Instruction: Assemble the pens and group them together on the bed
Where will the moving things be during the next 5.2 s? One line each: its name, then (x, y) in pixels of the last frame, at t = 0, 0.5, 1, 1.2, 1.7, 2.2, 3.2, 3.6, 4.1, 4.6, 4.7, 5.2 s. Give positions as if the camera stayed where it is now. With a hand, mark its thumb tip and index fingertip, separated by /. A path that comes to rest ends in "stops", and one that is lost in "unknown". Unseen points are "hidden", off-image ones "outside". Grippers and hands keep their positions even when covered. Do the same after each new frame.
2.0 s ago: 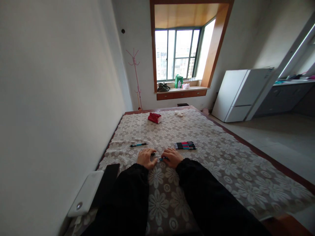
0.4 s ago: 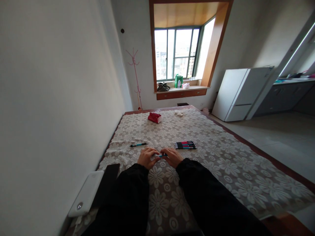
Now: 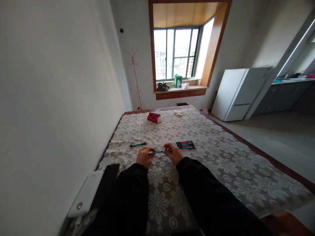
blue and black pen: (158, 152) (159, 152) (157, 152) (158, 152) (157, 152) (157, 151) (157, 149) (157, 150) (156, 150) (148, 154) (147, 152) (150, 152)
left hand: (154, 154)/(155, 151) (156, 156)/(158, 153) (153, 151)/(155, 148) (154, 151)/(155, 149) (152, 150)/(153, 147) (152, 150)/(152, 148) (151, 149)/(151, 149) (150, 149)/(150, 153) (151, 149)/(151, 147) (148, 149)/(149, 146) (150, 150)/(150, 146) (154, 151)/(157, 149)
right hand: (164, 152)/(164, 147) (165, 148)/(165, 147) (162, 156)/(161, 153) (162, 157)/(160, 155) (161, 158)/(160, 157) (162, 155)/(161, 154) (165, 149)/(164, 151) (165, 149)/(164, 152) (163, 153)/(162, 154) (165, 155)/(163, 155) (165, 155)/(164, 156) (168, 147)/(166, 146)

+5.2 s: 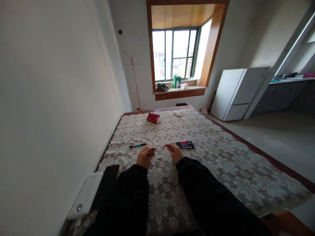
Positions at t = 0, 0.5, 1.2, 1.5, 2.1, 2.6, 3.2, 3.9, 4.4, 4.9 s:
blue and black pen: (150, 153) (152, 153) (151, 151) (152, 153) (154, 155) (154, 155) (156, 157) (154, 150) (156, 157) (156, 156)
thin pen refill: (163, 147) (164, 150) (161, 149) (160, 154) (161, 155) (160, 154) (161, 154) (167, 148) (163, 152) (164, 153)
left hand: (154, 151)/(156, 149) (156, 153)/(157, 151) (153, 153)/(156, 149) (154, 154)/(155, 151) (158, 157)/(158, 154) (159, 158)/(158, 154) (160, 158)/(161, 156) (155, 151)/(155, 150) (160, 157)/(160, 154) (160, 158)/(160, 155)
right hand: (168, 147)/(165, 146) (164, 151)/(164, 151) (162, 155)/(160, 152) (161, 157)/(161, 156) (162, 157)/(161, 156) (161, 153)/(161, 154) (160, 156)/(162, 155) (169, 144)/(167, 146) (169, 145)/(164, 152) (166, 147)/(165, 152)

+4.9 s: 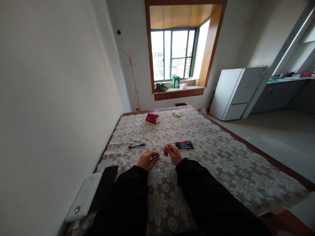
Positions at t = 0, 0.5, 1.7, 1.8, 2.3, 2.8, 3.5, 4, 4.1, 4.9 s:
blue and black pen: (155, 157) (155, 157) (154, 155) (154, 155) (154, 155) (154, 156) (154, 154) (145, 150) stops
left hand: (159, 158)/(159, 155) (159, 158)/(159, 155) (157, 156)/(159, 153) (157, 156)/(159, 153) (157, 156)/(159, 154) (157, 156)/(158, 154) (156, 155)/(157, 153) (148, 149)/(148, 146) stops
right hand: (165, 148)/(164, 152) (160, 154)/(162, 151) (163, 151)/(165, 151) (162, 152)/(164, 152) (162, 153)/(163, 154) (161, 153)/(162, 155) (160, 154)/(161, 154) (156, 165)/(152, 155) (156, 165)/(152, 156) (160, 163)/(159, 161)

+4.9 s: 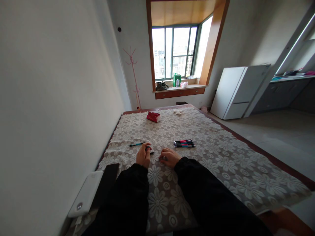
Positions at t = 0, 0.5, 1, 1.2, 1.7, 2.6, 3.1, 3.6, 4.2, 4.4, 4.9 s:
blue and black pen: (147, 149) (150, 152) (152, 153) (152, 152) (152, 152) (152, 151) (145, 151) (148, 153) (151, 154) (152, 154) (154, 154)
black pen grip section: (152, 153) hidden hidden hidden hidden hidden (154, 154) (161, 153) (163, 147) (162, 148) (160, 150)
left hand: (149, 148)/(150, 145) (154, 150)/(155, 151) (155, 152)/(156, 152) (156, 152)/(156, 152) (156, 152)/(156, 152) (154, 151)/(155, 150) (148, 147)/(148, 148) (152, 149)/(152, 150) (154, 152)/(155, 153) stops
right hand: (161, 162)/(160, 160) (164, 149)/(162, 147) (165, 147)/(165, 145) (164, 147)/(165, 146) (163, 149)/(163, 148) (159, 155)/(158, 149) (157, 160)/(157, 157) (164, 155)/(159, 151) (163, 149)/(165, 145) (163, 150)/(164, 147) (162, 151)/(161, 149)

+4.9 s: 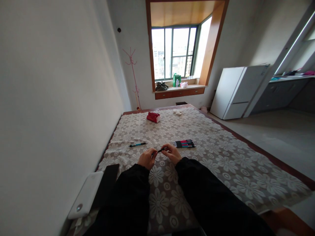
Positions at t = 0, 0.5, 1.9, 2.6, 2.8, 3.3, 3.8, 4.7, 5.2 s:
left hand: (156, 153)/(158, 153) (155, 157)/(160, 150) (158, 155)/(158, 154) (160, 157)/(160, 154) (159, 156)/(159, 155) (158, 155)/(159, 157) (159, 156)/(158, 155) (158, 154)/(159, 157) (142, 144)/(149, 142)
right hand: (162, 151)/(162, 149) (161, 153)/(160, 151) (162, 150)/(165, 155) (161, 151)/(164, 158) (160, 154)/(163, 156) (160, 153)/(162, 156) (161, 151)/(165, 158) (161, 153)/(163, 155) (164, 147)/(167, 150)

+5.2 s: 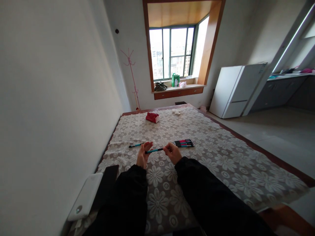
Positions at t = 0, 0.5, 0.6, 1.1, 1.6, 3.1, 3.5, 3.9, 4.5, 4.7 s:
blue and black pen: (155, 151) (164, 149) (163, 150) (181, 144) (181, 147) (185, 148) stops
blue and black pen: (137, 145) (137, 145) (137, 145) (137, 145) (138, 146) (159, 150) (159, 153) stops
left hand: (141, 144)/(149, 143) (149, 147)/(157, 144) (153, 148)/(160, 147) (144, 151)/(143, 143) (141, 152)/(140, 146) (155, 153)/(154, 150) (154, 152)/(152, 160) (154, 153)/(153, 154) (155, 154)/(156, 153) (155, 153)/(156, 156)
right hand: (163, 147)/(166, 150) (162, 150)/(163, 150) (160, 152)/(160, 152) (182, 145)/(180, 143) (185, 148)/(182, 145) (164, 151)/(162, 152) stops

